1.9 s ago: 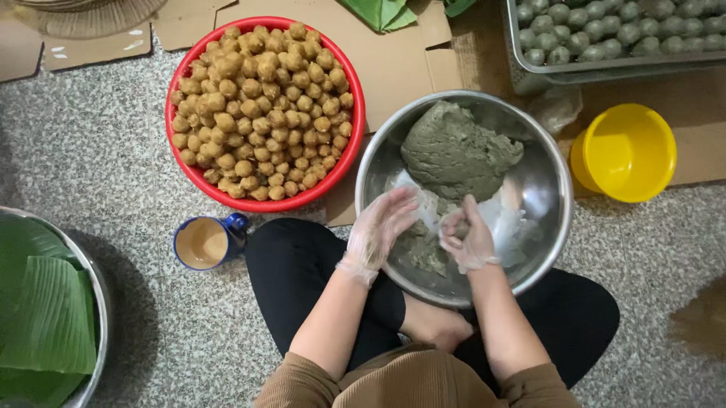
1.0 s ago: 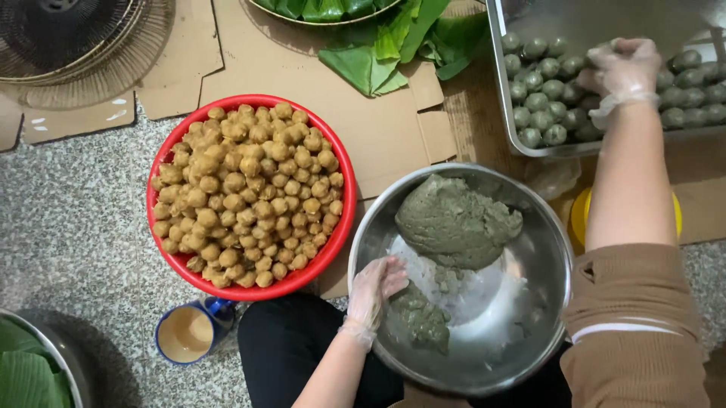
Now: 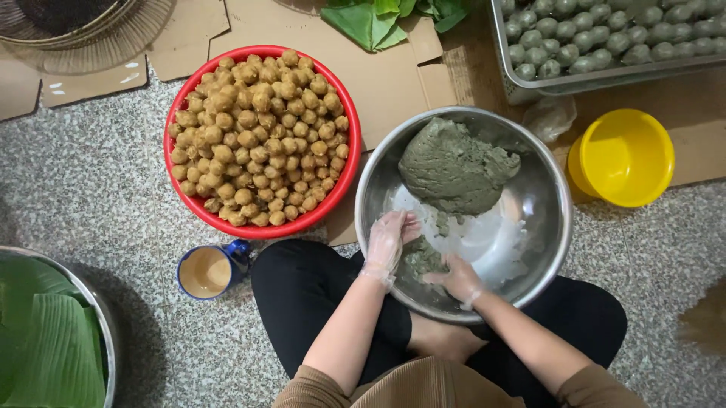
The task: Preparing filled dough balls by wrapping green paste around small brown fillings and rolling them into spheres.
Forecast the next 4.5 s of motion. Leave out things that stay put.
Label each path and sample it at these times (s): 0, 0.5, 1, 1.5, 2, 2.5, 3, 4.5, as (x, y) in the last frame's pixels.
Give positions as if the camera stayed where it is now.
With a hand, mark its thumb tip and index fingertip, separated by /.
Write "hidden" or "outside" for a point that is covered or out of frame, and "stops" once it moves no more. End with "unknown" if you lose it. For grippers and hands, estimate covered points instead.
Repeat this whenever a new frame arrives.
green dough ball: hidden (442, 267) (447, 261) (451, 256) (454, 252) (456, 247) hidden hidden
small lump of green dough: (423, 264) (440, 284) stops
left hand: (400, 211)/(409, 216) (431, 230)/(428, 235) (450, 232)/(457, 254) (451, 235)/(459, 251) (453, 238)/(456, 230) (451, 239)/(456, 232) (461, 252)/(461, 248) (390, 261)/(382, 216)
right hand: (418, 280)/(441, 268) (432, 270)/(445, 255) (431, 265)/(438, 246) (449, 262)/(451, 242) (463, 239)/(458, 240) (449, 259)/(451, 233) (458, 263)/(450, 242) (415, 230)/(429, 188)

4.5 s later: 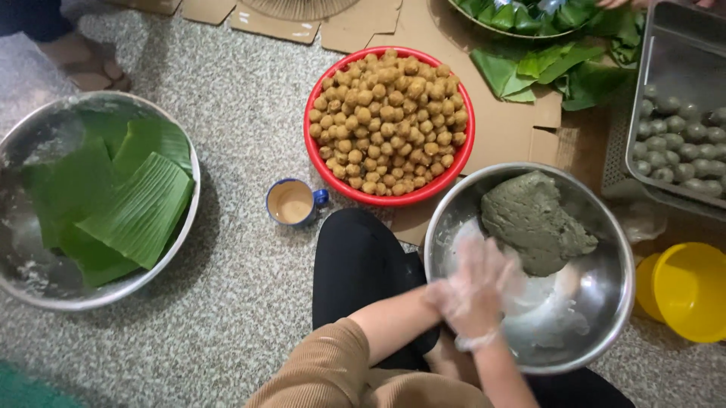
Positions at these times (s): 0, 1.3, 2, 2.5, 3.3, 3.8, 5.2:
green dough ball: hidden (519, 289) (507, 290) (511, 282) (501, 262) (496, 251) (513, 289)
left hand: (450, 271)/(462, 229) (521, 276)/(536, 274) (490, 253)/(530, 270) (479, 252)/(519, 258) (504, 265)/(501, 263) (514, 257)/(505, 251) (518, 295)/(528, 270)
right hand: (481, 258)/(515, 225) (535, 282)/(515, 277) (527, 278)/(508, 288) (507, 279)/(501, 275) (450, 157)/(457, 132) (466, 174)/(496, 144) (508, 298)/(525, 277)

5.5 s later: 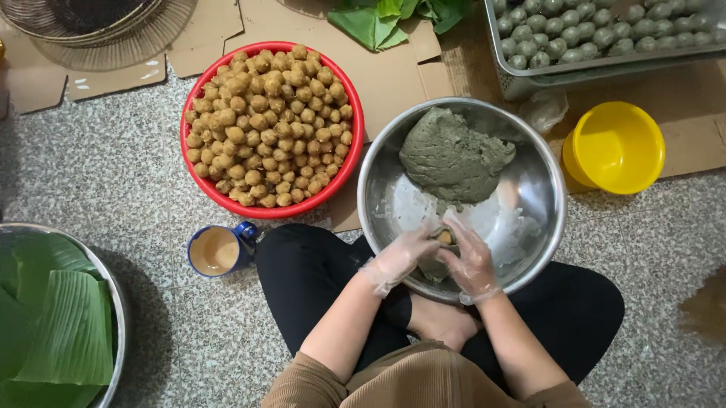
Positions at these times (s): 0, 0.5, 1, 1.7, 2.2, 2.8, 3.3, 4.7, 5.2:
green dough ball: (446, 241) (460, 243) (458, 243) (461, 243) (451, 234) (423, 230) hidden hidden (470, 225)
left hand: (429, 258)/(441, 255) (455, 251)/(465, 226) (452, 252)/(452, 233) (452, 244)/(456, 225) (451, 243)/(448, 221) (425, 208)/(437, 217) (374, 259)/(395, 196) (416, 233)/(430, 220) (387, 191)/(417, 194)
right hand: (428, 255)/(444, 219) (474, 241)/(452, 245) (442, 252)/(454, 226) (445, 249)/(461, 229) (452, 246)/(464, 229) (452, 245)/(462, 236) (410, 212)/(433, 187) (389, 265)/(397, 213) (489, 198)/(463, 213)

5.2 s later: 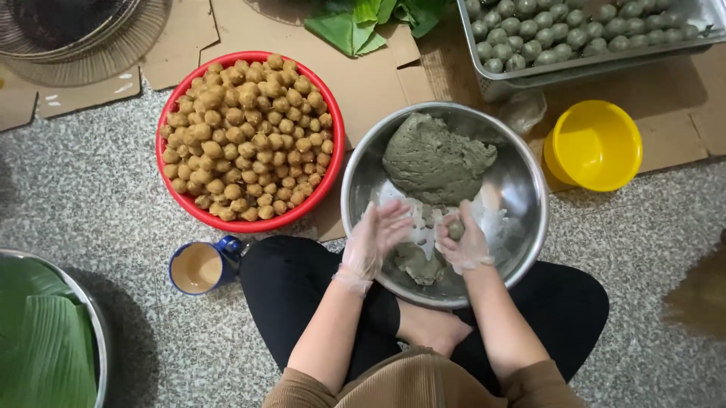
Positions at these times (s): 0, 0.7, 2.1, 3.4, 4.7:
green dough ball: (455, 229) (426, 238) (430, 243) (413, 237) hidden
left hand: (368, 202)/(399, 202) (423, 231)/(424, 231) (425, 239)/(427, 239) (425, 231)/(427, 229) (412, 235)/(432, 232)
right hand: (472, 202)/(448, 218) (413, 251)/(420, 215) (428, 246)/(430, 234) (451, 229)/(443, 225) (409, 229)/(404, 204)

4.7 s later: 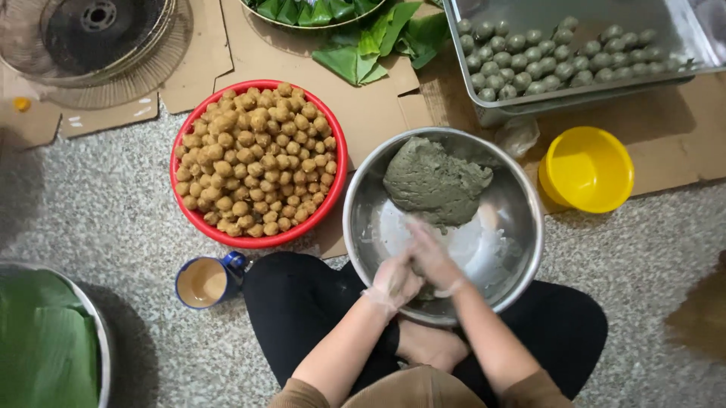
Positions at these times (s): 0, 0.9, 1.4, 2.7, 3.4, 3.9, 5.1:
small lump of green dough: (427, 292) (427, 292) (427, 292) (432, 281) (439, 273) (435, 276) (425, 281)
left hand: (411, 249)/(430, 246) (383, 234)/(395, 233) (391, 223)/(399, 232) (417, 253)/(417, 259) (416, 267)/(420, 268) (426, 246)/(435, 275) (413, 235)/(417, 240)
right hand: (408, 244)/(403, 220) (538, 28)/(547, 23) (518, 164)/(522, 172) (443, 273)/(449, 273) (451, 276)/(441, 264) (428, 289)/(429, 268) (435, 266)/(442, 257)

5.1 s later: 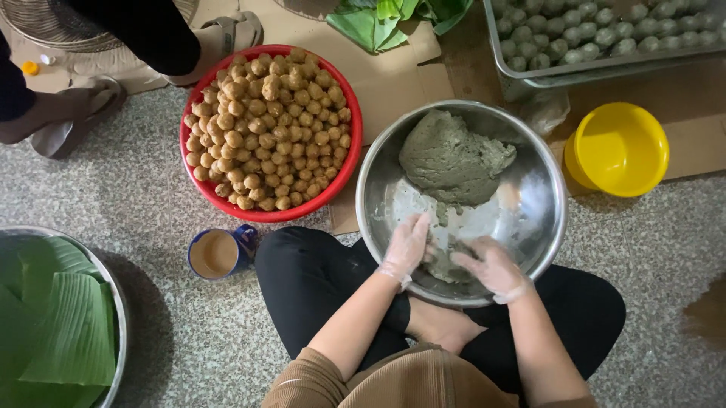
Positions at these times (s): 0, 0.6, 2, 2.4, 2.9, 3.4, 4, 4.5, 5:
green dough ball: (457, 246) hidden (429, 225) (411, 207) (417, 211) (422, 215) (447, 233) (457, 251) (457, 252)
brown filling ball: hidden hidden hidden hidden hidden (400, 173) (451, 238) (459, 253) (458, 248)
left hand: (431, 219)/(433, 224) (409, 216)/(436, 206) (400, 203)/(440, 199) (382, 180)/(408, 192) (434, 204)/(432, 206) (440, 209)/(439, 216) (445, 233)/(450, 232) (457, 265)/(456, 224) (460, 268)/(451, 236)
right hand: (451, 252)/(458, 243) (413, 224)/(429, 183) (437, 214)/(439, 207) (408, 202)/(420, 192) (337, 151)/(320, 121) (390, 192)/(394, 162) (441, 247)/(457, 232) (461, 256)/(454, 237) (466, 257)/(460, 234)

